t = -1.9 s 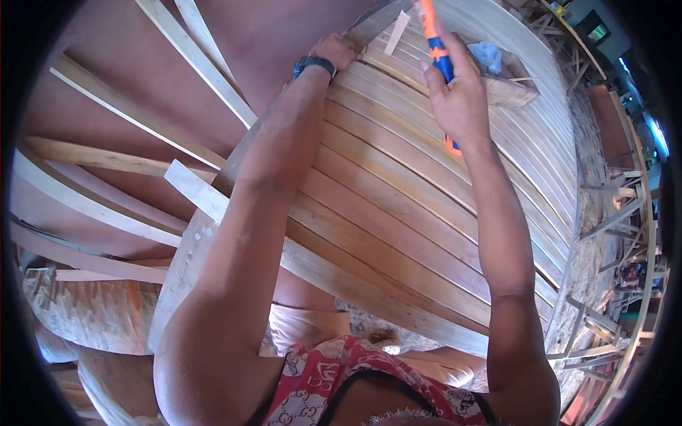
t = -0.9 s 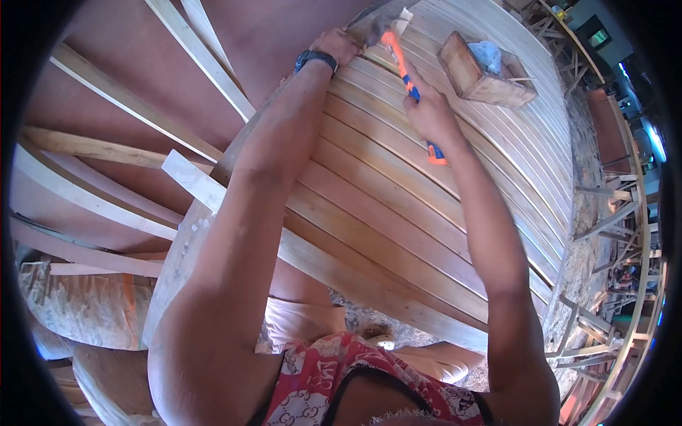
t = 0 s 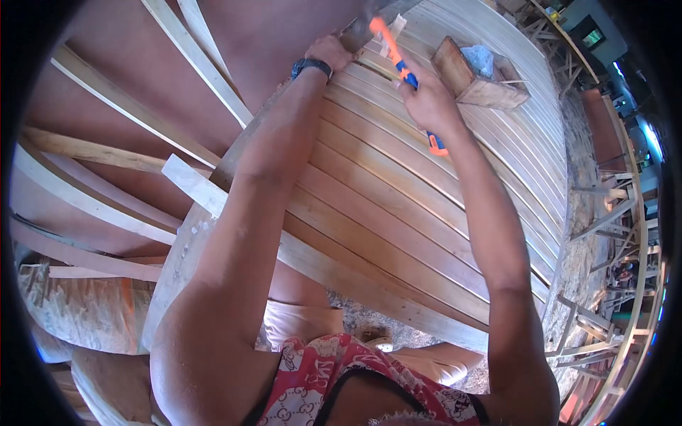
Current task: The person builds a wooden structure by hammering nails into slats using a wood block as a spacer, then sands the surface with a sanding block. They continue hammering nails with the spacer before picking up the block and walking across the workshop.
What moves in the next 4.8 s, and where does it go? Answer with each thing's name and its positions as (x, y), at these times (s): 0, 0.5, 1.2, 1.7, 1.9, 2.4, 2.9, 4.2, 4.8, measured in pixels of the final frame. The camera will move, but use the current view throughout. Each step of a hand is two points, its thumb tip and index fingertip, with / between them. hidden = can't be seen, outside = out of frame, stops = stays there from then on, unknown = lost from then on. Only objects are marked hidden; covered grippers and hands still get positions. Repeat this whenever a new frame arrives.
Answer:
orange and blue claw hammer: (404, 70) (406, 75) (452, 174) (467, 184) (463, 181) (457, 185) (454, 175) (459, 221) (459, 221)
small pale wooden spacer strip: (395, 30) (395, 30) (395, 30) (395, 30) (395, 30) (395, 30) (395, 30) (554, 187) (575, 230)
left hand: (355, 54)/(342, 32) (345, 50)/(338, 35) (490, 70)/(496, 70) (484, 71)/(480, 67) (485, 71)/(480, 67) (486, 63)/(481, 58) (432, 34)/(433, 30) (520, 171)/(507, 169) (499, 173)/(493, 142)
right hand: (399, 95)/(401, 59) (400, 88)/(406, 54) (431, 193)/(442, 149) (443, 198)/(446, 154) (439, 195)/(442, 154) (434, 191)/(438, 146) (430, 190)/(437, 148) (533, 174)/(532, 166) (575, 224)/(574, 220)

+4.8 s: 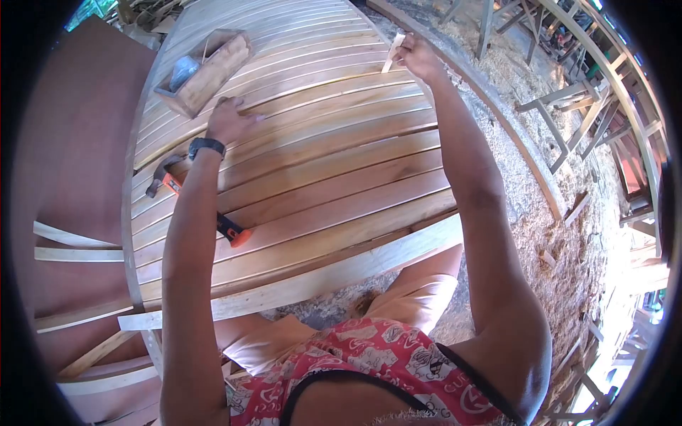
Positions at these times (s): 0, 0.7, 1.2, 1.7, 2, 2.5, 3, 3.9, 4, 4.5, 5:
orange and blue claw hammer: (216, 217) (216, 217) (216, 217) (172, 189) (206, 205) (405, 175) (504, 152) (467, 90) (457, 99) (477, 88) (469, 82)
left hand: (260, 115)/(239, 101) (252, 117)/(236, 108) (260, 116)/(236, 109) (261, 114)/(234, 112) (248, 86)/(243, 82) (321, 33)/(322, 28) (411, 72)/(407, 70) (412, 74)/(407, 72) (412, 74)/(406, 72) (366, 83)/(357, 75) (369, 84)/(358, 78)
right hand: (398, 48)/(394, 47) (390, 50)/(389, 47) (402, 58)/(407, 45) (219, 241)/(213, 223) (217, 213)/(219, 210) (439, 229)/(435, 215) (494, 177)/(495, 169) (465, 108)/(467, 78) (460, 111)/(457, 83) (475, 100)/(476, 69) (464, 100)/(463, 71)

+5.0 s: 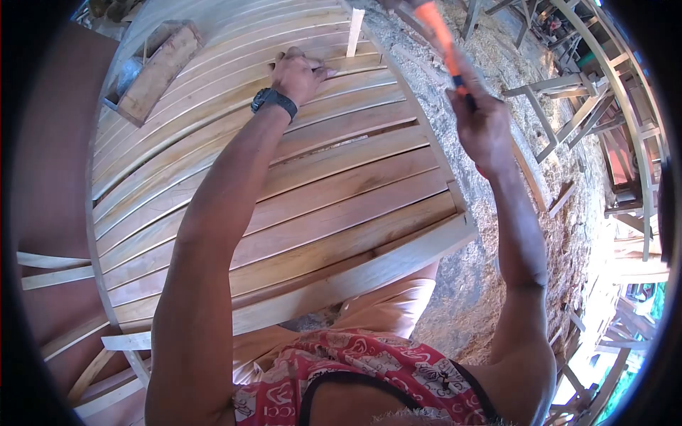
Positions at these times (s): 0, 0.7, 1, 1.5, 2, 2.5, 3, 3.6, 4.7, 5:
orange and blue claw hammer: (456, 75) (447, 77) (435, 81) (447, 77) (408, 184) (394, 189) (403, 191) (402, 191) (407, 196) (399, 198)
small pale wooden spacer strip: (355, 33) (355, 33) (355, 33) (355, 33) (354, 31) (341, 33) (232, 60) (254, 61) (230, 69) (123, 139)
left hand: (331, 71)/(319, 64) (331, 73)/(321, 66) (332, 70)/(325, 65) (330, 73)/(323, 65) (353, 56)/(348, 47) (346, 41)/(341, 43) (230, 61)/(233, 60) (250, 58)/(249, 64) (224, 76)/(225, 74) (133, 147)/(134, 136)
right hand: (447, 97)/(448, 60) (453, 98)/(451, 59) (441, 96)/(434, 63) (443, 100)/(450, 63) (402, 216)/(414, 166) (392, 216)/(401, 173) (405, 225)/(415, 182) (410, 232)/(419, 179) (407, 242)/(414, 187) (400, 219)/(407, 187)

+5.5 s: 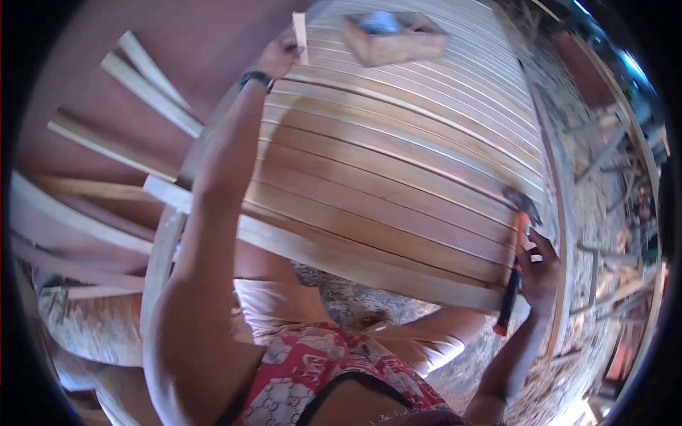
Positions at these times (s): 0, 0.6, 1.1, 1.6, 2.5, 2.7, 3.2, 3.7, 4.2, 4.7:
orange and blue claw hammer: (518, 256) hidden hidden (466, 289) (466, 289) (508, 238) (513, 245) (285, 83) (219, 65) (241, 68)
small pale wooden spacer strip: (300, 38) (278, 40) (274, 38) stops
left hand: (297, 49)/(298, 46) (281, 56)/(284, 53) (284, 59)/(285, 52) (265, 39)/(272, 36) (281, 49)/(283, 47) (268, 60)/(266, 59) (274, 64)/(273, 63) (278, 60)/(276, 61) stops
right hand: (521, 250)/(530, 231) (377, 38)/(376, 31) (381, 35)/(387, 33) (377, 28)/(385, 28) (470, 155)/(485, 135) (496, 237)/(512, 222) (518, 248)/(520, 248) (367, 122)/(370, 111) (290, 73)/(287, 45) (301, 79)/(293, 56)

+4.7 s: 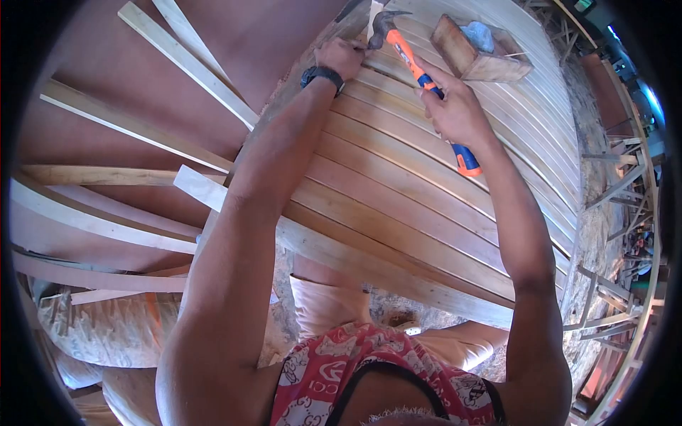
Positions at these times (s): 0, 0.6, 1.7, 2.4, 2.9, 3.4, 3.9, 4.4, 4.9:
orange and blue claw hammer: (422, 79) (418, 80) (414, 84) (428, 104) (402, 39) (388, 21) (384, 35) (380, 39) (369, 39)
left hand: (372, 52)/(365, 47) (352, 55)/(345, 50) (348, 51)/(342, 48) (354, 54)/(349, 48) (351, 54)/(346, 48) (351, 56)/(345, 46) (350, 54)/(318, 36) (346, 53)/(326, 43) (350, 51)/(338, 40)
right hand: (425, 91)/(417, 58) (423, 83)/(424, 52) (415, 94)/(423, 64) (423, 79)/(413, 72) (401, 49)/(395, 35) (409, 33)/(400, 36) (400, 43)/(380, 25) (409, 47)/(390, 33) (387, 39)/(389, 21)

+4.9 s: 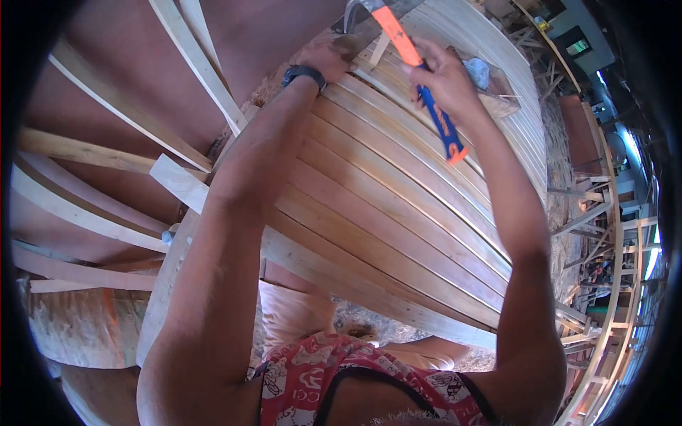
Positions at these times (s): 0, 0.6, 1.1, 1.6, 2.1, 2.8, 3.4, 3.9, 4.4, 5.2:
orange and blue claw hammer: (420, 72) (451, 102) (447, 99) (451, 97) (456, 101) (441, 99) (449, 219) (436, 224) stops
small pale wooden spacer strip: (380, 47) (380, 47) (380, 47) (380, 47) (380, 47) (380, 47) (391, 38) (409, 30) (393, 51) (384, 42)
left hand: (354, 64)/(344, 51) (360, 65)/(357, 58) (360, 64)/(356, 59) (356, 64)/(357, 60) (358, 64)/(357, 58) (356, 63)/(355, 58) (390, 57)/(374, 38) (391, 26)/(383, 26) (359, 57)/(351, 53) (359, 53)/(349, 46)
right hand: (406, 65)/(408, 46) (446, 80)/(431, 80) (437, 81)/(419, 84) (442, 73)/(443, 52) (442, 76)/(443, 56) (419, 94)/(413, 70) (441, 217)/(450, 179) (450, 206)/(460, 191) (479, 74)/(474, 68) (457, 78)/(463, 75)

